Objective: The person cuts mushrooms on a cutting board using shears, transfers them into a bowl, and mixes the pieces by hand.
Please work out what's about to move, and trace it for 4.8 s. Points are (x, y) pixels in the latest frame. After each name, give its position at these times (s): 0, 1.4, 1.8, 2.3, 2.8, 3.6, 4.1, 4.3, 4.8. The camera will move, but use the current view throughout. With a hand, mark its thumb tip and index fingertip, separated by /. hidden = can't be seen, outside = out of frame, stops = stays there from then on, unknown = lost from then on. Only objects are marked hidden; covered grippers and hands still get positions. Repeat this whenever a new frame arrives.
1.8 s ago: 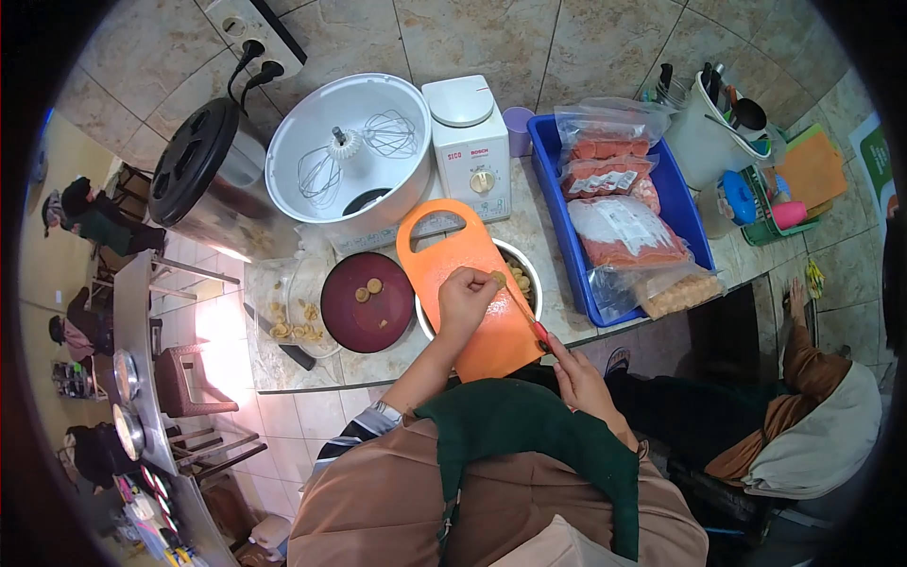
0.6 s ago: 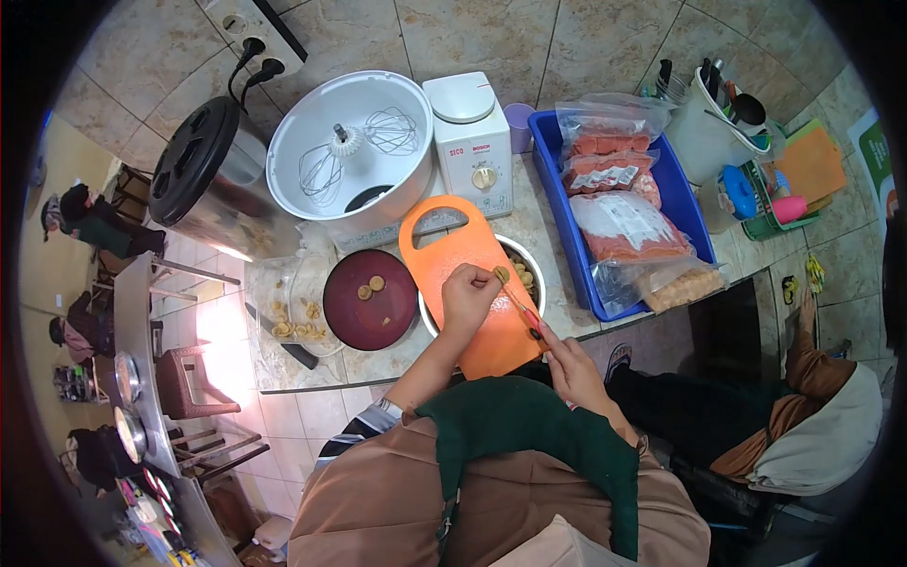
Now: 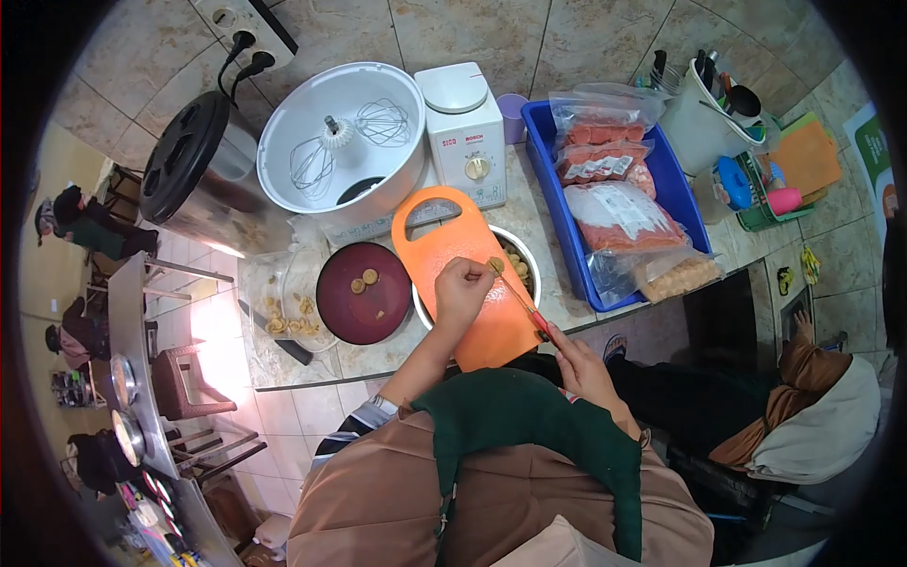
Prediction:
red utility knife: (537, 318) (612, 298) (629, 275) (617, 263) (584, 275) (523, 289) (513, 306) (501, 292) (525, 317)
small mushroom: (495, 265) (516, 257) hidden hidden hidden hidden hidden hidden hidden
small mushroom: (370, 276) (370, 276) (370, 276) (373, 276) (376, 276) (478, 271) stops
left hand: (489, 273)/(484, 275) (513, 254)/(513, 243) (515, 252)/(510, 247) (420, 237)/(412, 231) (379, 277)/(367, 272) (485, 281)/(479, 265) (480, 267)/(468, 268) stops
right hand: (561, 357)/(554, 324) (646, 337)/(633, 303) (668, 310)/(649, 280) (657, 295)/(638, 264) (628, 307)/(607, 276) (545, 323)/(538, 289) (536, 348)/(527, 312) (522, 334)/(514, 298) (548, 358)/(541, 324)

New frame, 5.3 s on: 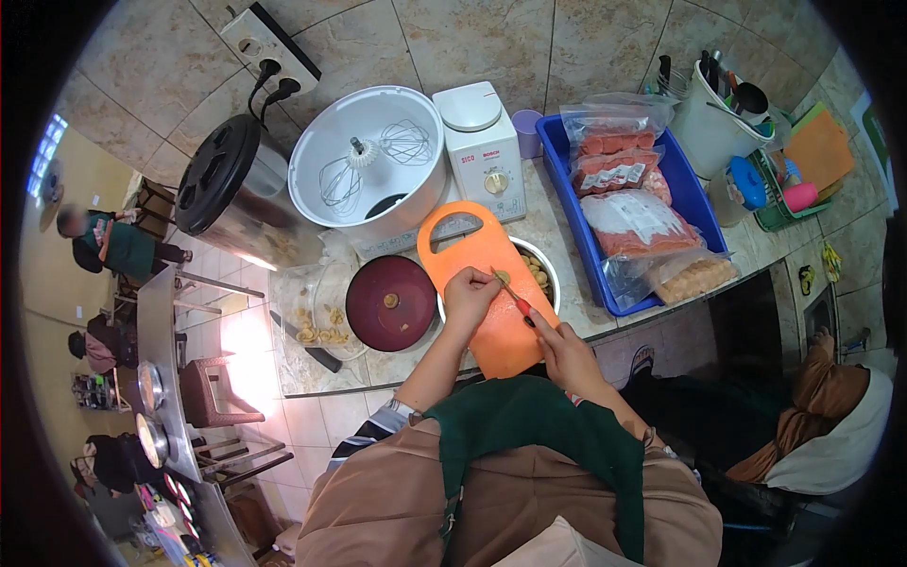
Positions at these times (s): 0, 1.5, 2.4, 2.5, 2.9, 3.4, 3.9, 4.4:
red utility knife: (522, 305) (518, 307) (591, 319) (598, 315) (619, 291) (607, 275) (591, 284) (546, 294)
small mushroom: (502, 278) (502, 275) (523, 263) (535, 264) hidden hidden hidden hidden
small mushroom: (391, 301) (391, 301) (391, 301) (391, 301) (391, 301) (391, 301) (434, 292) (487, 281)
left hand: (500, 280)/(489, 284) (495, 283)/(487, 286) (522, 276)/(516, 259) (530, 271)/(530, 256) (538, 267)/(535, 262) (498, 253)/(500, 241) (396, 300)/(388, 296) (492, 290)/(484, 273)
right hand: (543, 343)/(535, 310) (541, 343)/(533, 311) (624, 351)/(612, 321) (632, 347)/(618, 317) (655, 324)/(637, 295) (647, 302)/(626, 274) (634, 312)/(613, 284) (576, 325)/(564, 297)

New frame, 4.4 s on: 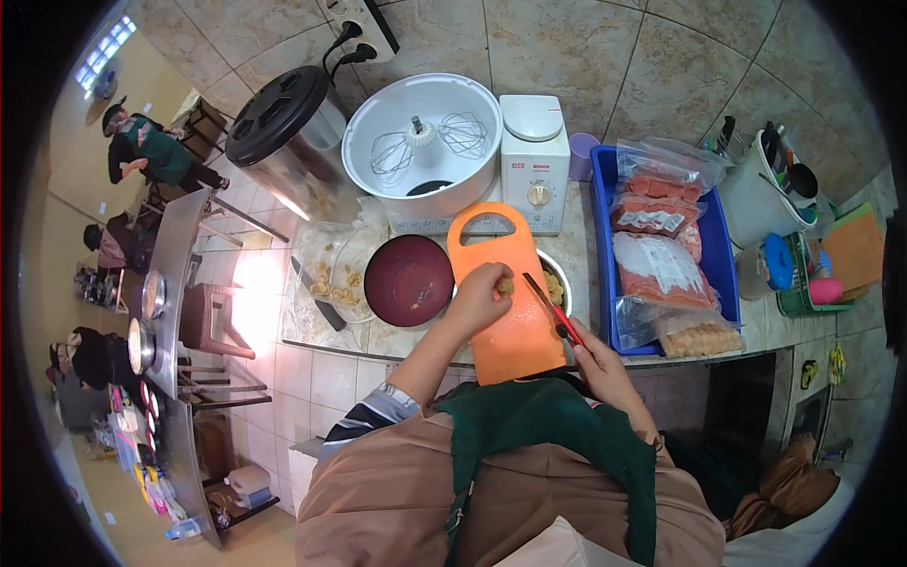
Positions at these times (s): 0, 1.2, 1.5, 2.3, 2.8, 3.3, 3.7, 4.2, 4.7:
red utility knife: (557, 313) (520, 308) (535, 334) (521, 314) (536, 338) (521, 317) (533, 338) (521, 320) (550, 349)
right hand: (577, 350)/(573, 320) (531, 350)/(532, 316) (546, 375)/(546, 343) (532, 355)/(532, 323) (549, 380)/(548, 348) (534, 357)/(534, 324) (546, 379)/(547, 346) (534, 356)/(534, 326) (569, 377)/(566, 352)

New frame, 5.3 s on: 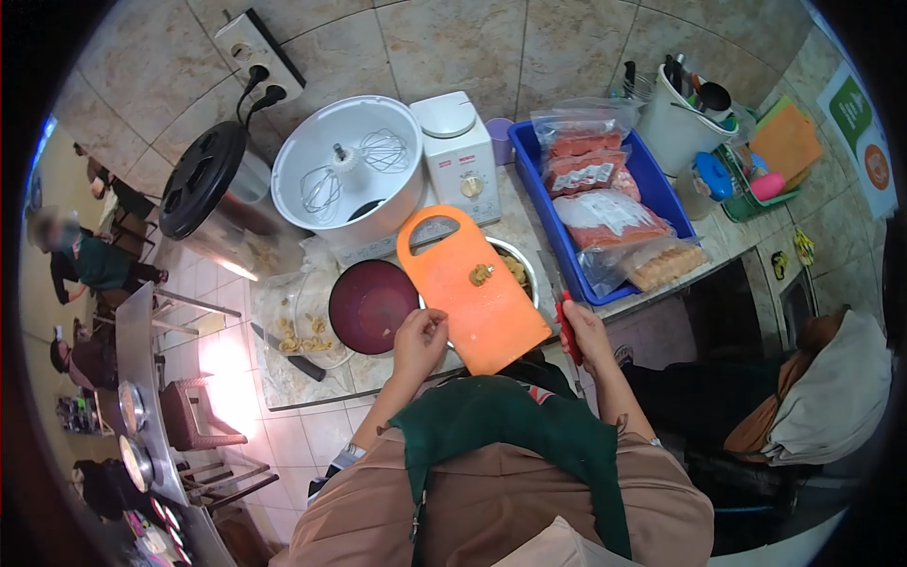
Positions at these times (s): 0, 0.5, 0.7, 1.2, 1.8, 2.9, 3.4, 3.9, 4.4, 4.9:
orange cutting board: (471, 291) (471, 291) (472, 292) (472, 293) (462, 295) (491, 246) (706, 175) (661, 159) stops
red utility knife: (565, 323) (555, 309) (550, 300) (540, 278) (535, 264) stops
left hand: (445, 324)/(443, 318) (455, 346)/(444, 358) (460, 351)/(448, 368) (470, 346)/(472, 366) (460, 351)/(463, 341) (465, 342)/(475, 332) (498, 287)/(499, 291) (454, 280)/(451, 276) (444, 292)/(436, 286) (432, 282)/(424, 260)
right hand: (566, 304)/(557, 319) (557, 305)/(550, 310) (547, 297)/(543, 292) (537, 281)/(546, 261) (472, 294)/(462, 279) (566, 281)/(551, 246) (730, 199)/(729, 184) (680, 184)/(683, 166) (638, 249)/(622, 214) (497, 301)/(489, 264)

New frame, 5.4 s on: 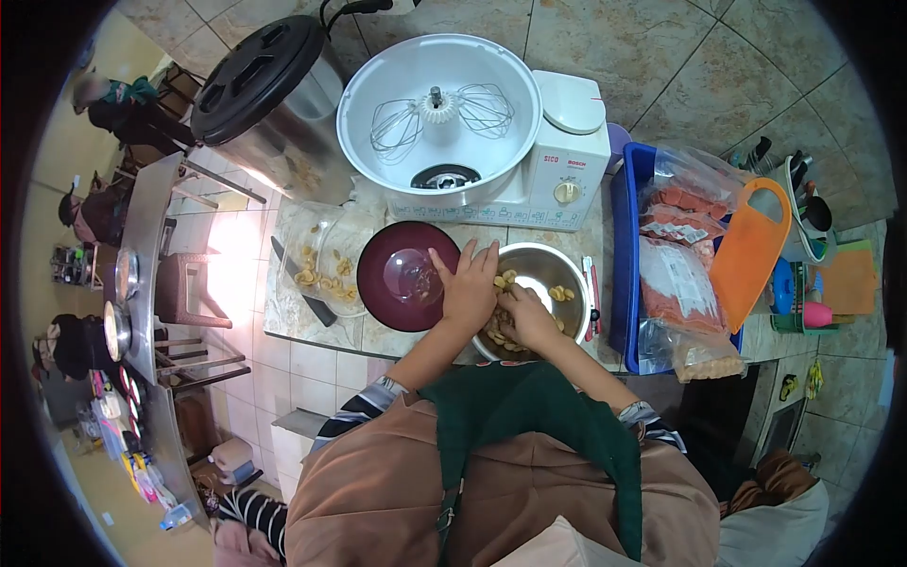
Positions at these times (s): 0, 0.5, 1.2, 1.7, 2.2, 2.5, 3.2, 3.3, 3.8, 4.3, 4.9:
handful of sliced mushrooms: (505, 305) (525, 301) (529, 299) (527, 296) (529, 297) (535, 295) (540, 291) (538, 294) (540, 288) (531, 282) hidden
left hand: (488, 278)/(494, 244) (497, 269)/(509, 248) (505, 286)/(517, 275) (501, 294)/(511, 285) (507, 299)/(516, 288) (507, 298)/(516, 288) (511, 297)/(521, 286) (510, 297)/(521, 287) (550, 276)/(546, 248) (514, 248)/(528, 242) (531, 258)/(549, 267)
right hand: (506, 331)/(498, 301) (526, 286)/(528, 278) (538, 253)/(539, 280) (536, 253)/(541, 284) (547, 250)/(543, 284) (553, 250)/(545, 281) (544, 269)/(531, 261) (543, 270)/(529, 263) (540, 262)/(523, 260) (543, 262)/(533, 262) (536, 262)/(526, 269)

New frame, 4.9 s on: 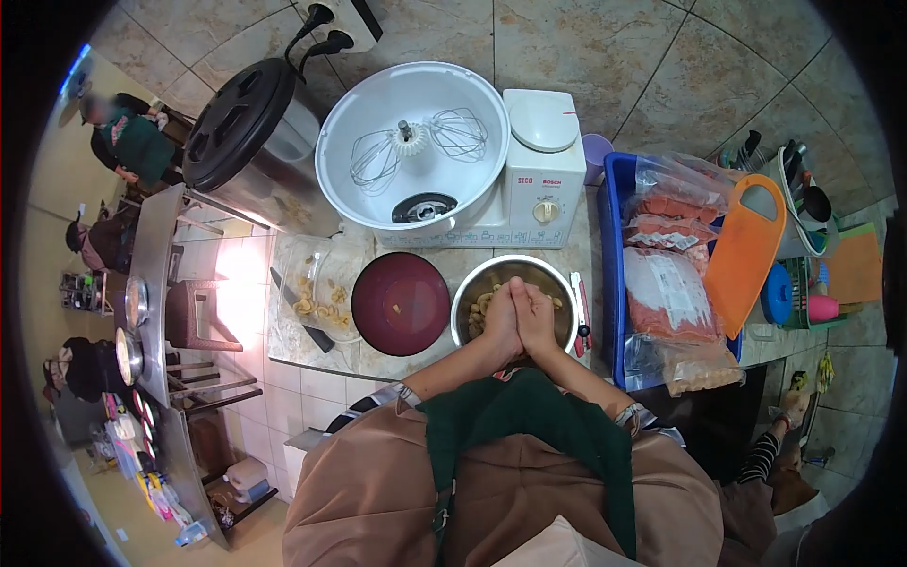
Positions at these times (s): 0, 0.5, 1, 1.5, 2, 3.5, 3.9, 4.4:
handful of sliced mushrooms: hidden hidden hidden hidden (505, 328) (504, 295) (506, 310) (446, 316)
left hand: (515, 279)/(534, 287) (512, 289)/(529, 292) (511, 290)/(527, 294) (501, 302)/(521, 300) (498, 290)/(520, 287) (497, 269)/(512, 268) (495, 286)/(516, 279) (430, 292)/(437, 293)
right hand: (514, 285)/(508, 292) (514, 285)/(504, 299) (503, 290)/(495, 298) (498, 299)/(492, 314) (506, 292)/(494, 316) (507, 301)/(494, 283) (522, 300)/(502, 279) (541, 304)/(531, 277)

